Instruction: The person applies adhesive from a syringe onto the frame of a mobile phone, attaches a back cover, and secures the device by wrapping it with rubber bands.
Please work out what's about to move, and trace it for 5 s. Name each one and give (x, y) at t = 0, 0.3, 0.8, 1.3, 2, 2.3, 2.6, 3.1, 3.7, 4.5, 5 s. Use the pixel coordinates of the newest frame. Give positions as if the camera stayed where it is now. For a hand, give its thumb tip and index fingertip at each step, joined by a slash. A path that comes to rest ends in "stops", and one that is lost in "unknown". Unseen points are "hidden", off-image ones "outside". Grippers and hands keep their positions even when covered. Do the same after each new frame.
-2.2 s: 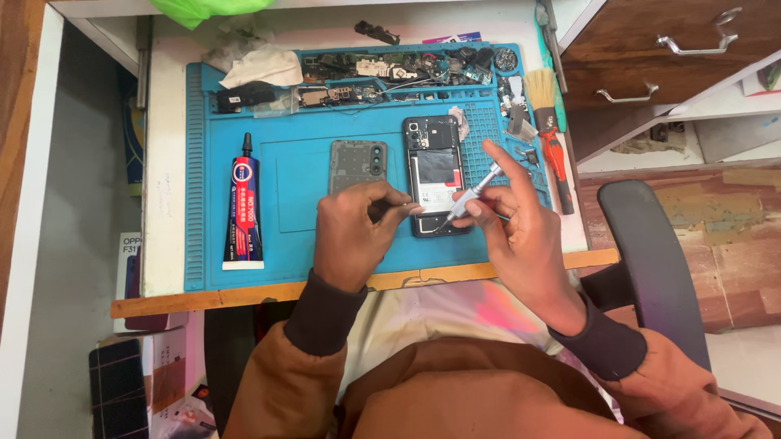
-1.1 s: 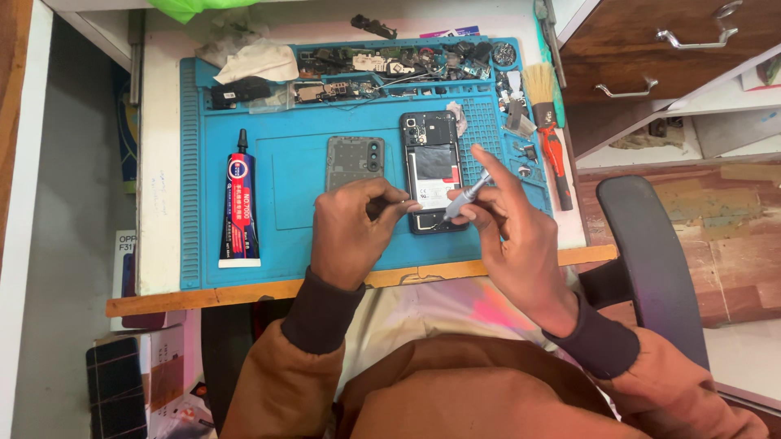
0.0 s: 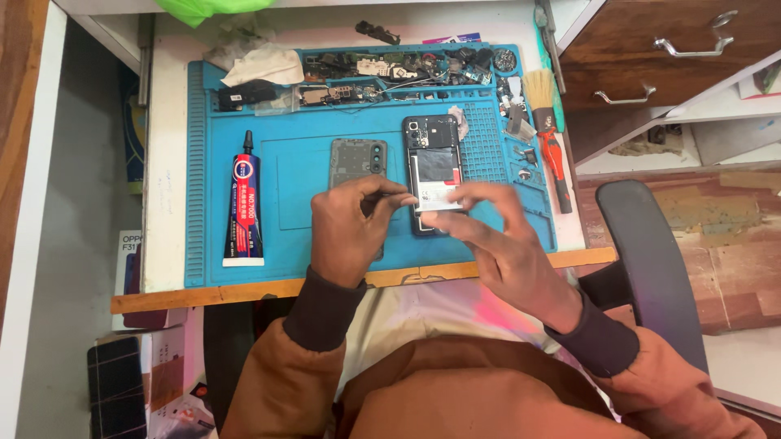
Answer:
silver precision screwdriver: (447, 224) (447, 224) (420, 244) (442, 238) (460, 188) (461, 181) (463, 182) (461, 179) (448, 182) (447, 182) (434, 190)
left hand: (408, 193)/(404, 192) (409, 200)/(408, 198) (393, 228)/(402, 219) (415, 237)/(411, 231) (424, 230)/(410, 227) (420, 225)/(405, 219) (421, 221)/(408, 216) (421, 219)/(409, 212) (382, 191)/(367, 188) (387, 196)/(368, 193) (386, 197)/(368, 195)
right hand: (473, 232)/(438, 208) (473, 233)/(439, 203) (462, 269)/(410, 261) (452, 265)/(433, 220) (465, 198)/(495, 126) (463, 197)/(501, 121) (463, 195)/(498, 120) (463, 192)/(498, 116) (444, 191)/(459, 127) (440, 193)/(453, 126) (436, 211)/(425, 150)

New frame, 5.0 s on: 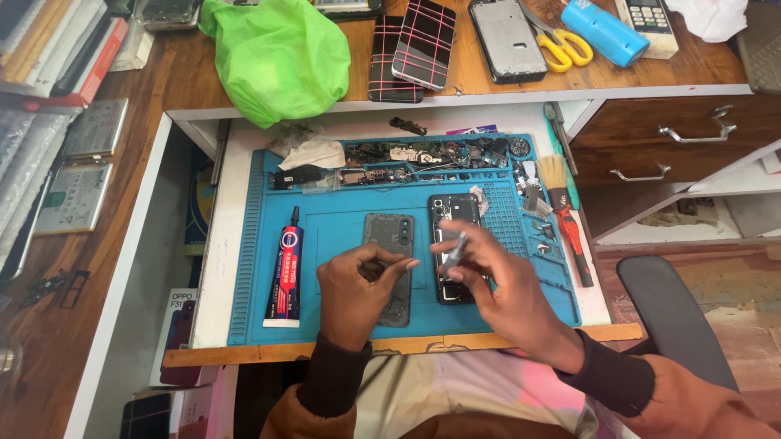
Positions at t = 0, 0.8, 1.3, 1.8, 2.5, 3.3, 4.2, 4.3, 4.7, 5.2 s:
silver precision screwdriver: (454, 255) (444, 273) (444, 270) (440, 271) (464, 241) (462, 242) (461, 240) (461, 241) (461, 242) (447, 243)
left hand: (413, 261)/(398, 259) (409, 261)/(396, 260) (410, 263)/(395, 261) (417, 272)/(404, 269) (425, 275)/(418, 274) (434, 278)/(424, 274) (433, 277)/(427, 275) (432, 276)/(426, 275) (433, 276)/(429, 276) (402, 250)/(395, 247)
right hand: (456, 272)/(444, 222) (461, 286)/(426, 254) (444, 294)/(426, 254) (455, 288)/(426, 258) (469, 241)/(481, 191) (463, 249)/(481, 189) (465, 245)/(478, 191) (465, 244)/(479, 192) (462, 245)/(473, 194) (445, 254)/(452, 201)

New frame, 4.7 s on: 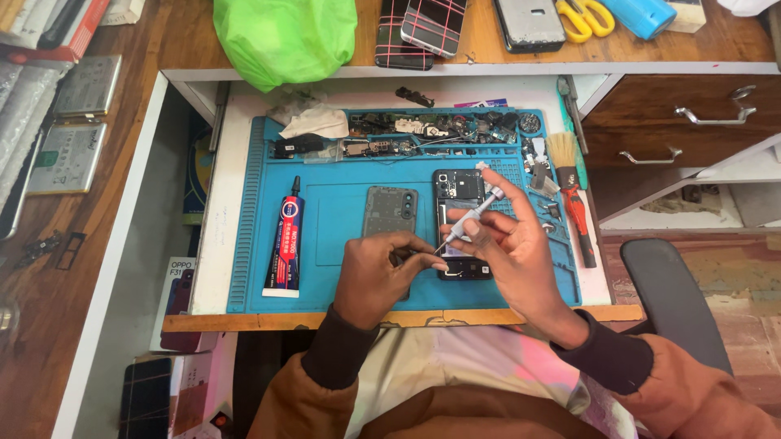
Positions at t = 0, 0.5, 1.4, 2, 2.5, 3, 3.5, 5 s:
left hand: (438, 255)/(434, 255) (407, 227)/(400, 223) (416, 239)/(401, 233) (421, 241)/(407, 237) (422, 245)/(410, 243) (433, 279)/(434, 273) stops
right hand: (470, 224)/(484, 171) (451, 233)/(461, 178) (467, 238)/(473, 187) (466, 248)/(475, 189) stops

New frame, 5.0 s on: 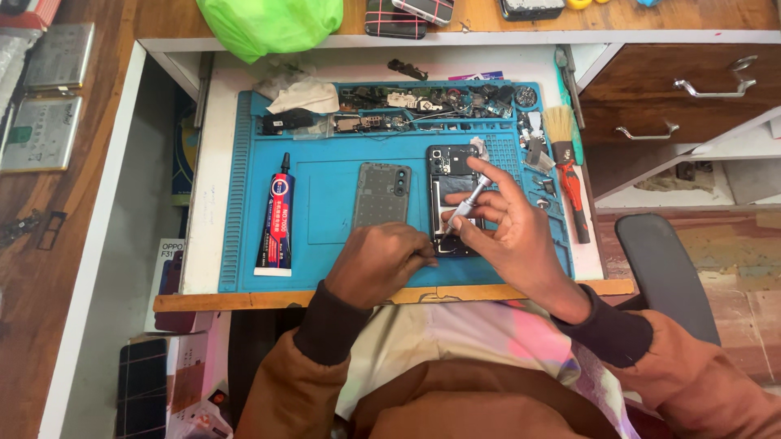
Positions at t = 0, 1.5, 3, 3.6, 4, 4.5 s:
left hand: (427, 258)/(427, 258) (432, 256)/(425, 252) (430, 261)/(426, 261) (429, 260)/(426, 263) (432, 262)/(427, 262) (417, 250)/(411, 240)
right hand: (458, 225)/(471, 160) (458, 225)/(469, 164) (458, 227)/(467, 162) (459, 230)/(468, 162) (459, 234)/(467, 160) (449, 257)/(417, 232)

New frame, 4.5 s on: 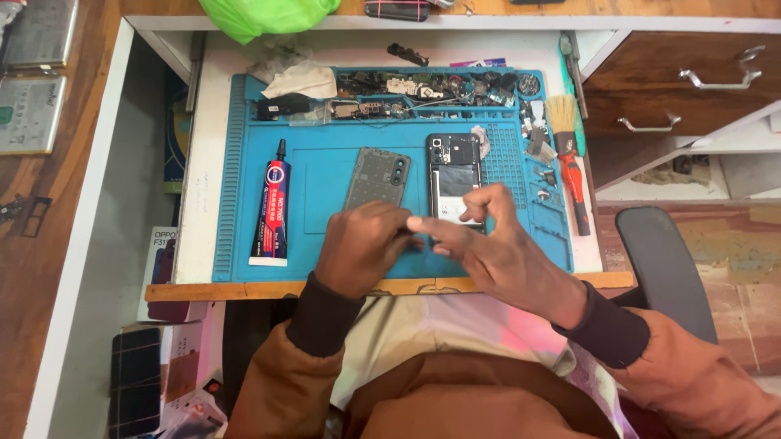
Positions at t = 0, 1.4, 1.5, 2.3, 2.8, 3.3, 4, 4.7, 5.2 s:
silver precision screwdriver: hidden (439, 239) (444, 220) (473, 197) (472, 199) (476, 200) (510, 192) (513, 204) (513, 211)
left hand: (416, 240)/(410, 229) (413, 240)/(408, 233) (419, 243)/(406, 234) (439, 240)/(421, 236) (447, 239)/(436, 232) (445, 233)/(436, 227) (456, 260)/(447, 201) (449, 257)/(441, 215) (468, 259)/(468, 223)
right hand: (449, 248)/(417, 222) (450, 248)/(426, 216) (449, 243)/(430, 197) (468, 210)/(499, 137) (471, 214)/(501, 141) (474, 214)/(509, 142) (507, 204)/(543, 133) (508, 219)/(530, 153) (511, 230)/(516, 167)

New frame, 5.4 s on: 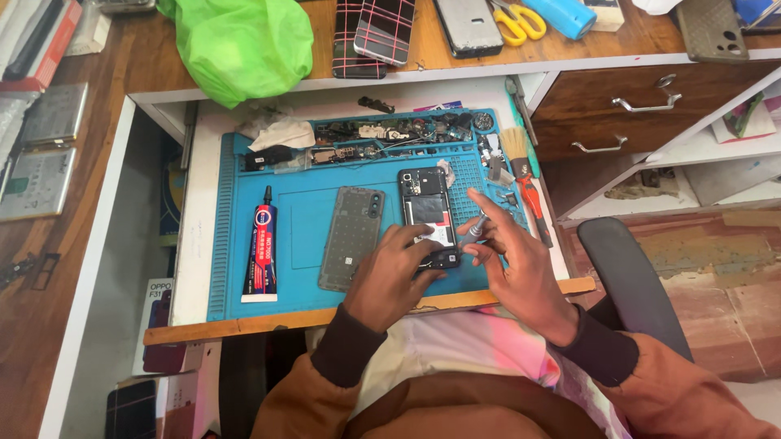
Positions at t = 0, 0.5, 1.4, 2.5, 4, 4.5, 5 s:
silver precision screwdriver: (476, 229) (474, 230) (469, 239) (470, 235) (470, 246) (462, 250) (393, 225)
left hand: (438, 276)/(436, 249) (440, 279)/(437, 250) (438, 279)/(437, 250) (437, 275)/(437, 248) (322, 225)/(331, 208) (308, 236)/(333, 210) (309, 230)/(332, 214)
right hand: (480, 246)/(473, 192) (482, 247)/(473, 191) (475, 253)/(466, 200) (485, 251)/(467, 198) (477, 261)/(462, 232) (483, 262)/(447, 234) (385, 239)/(386, 185)

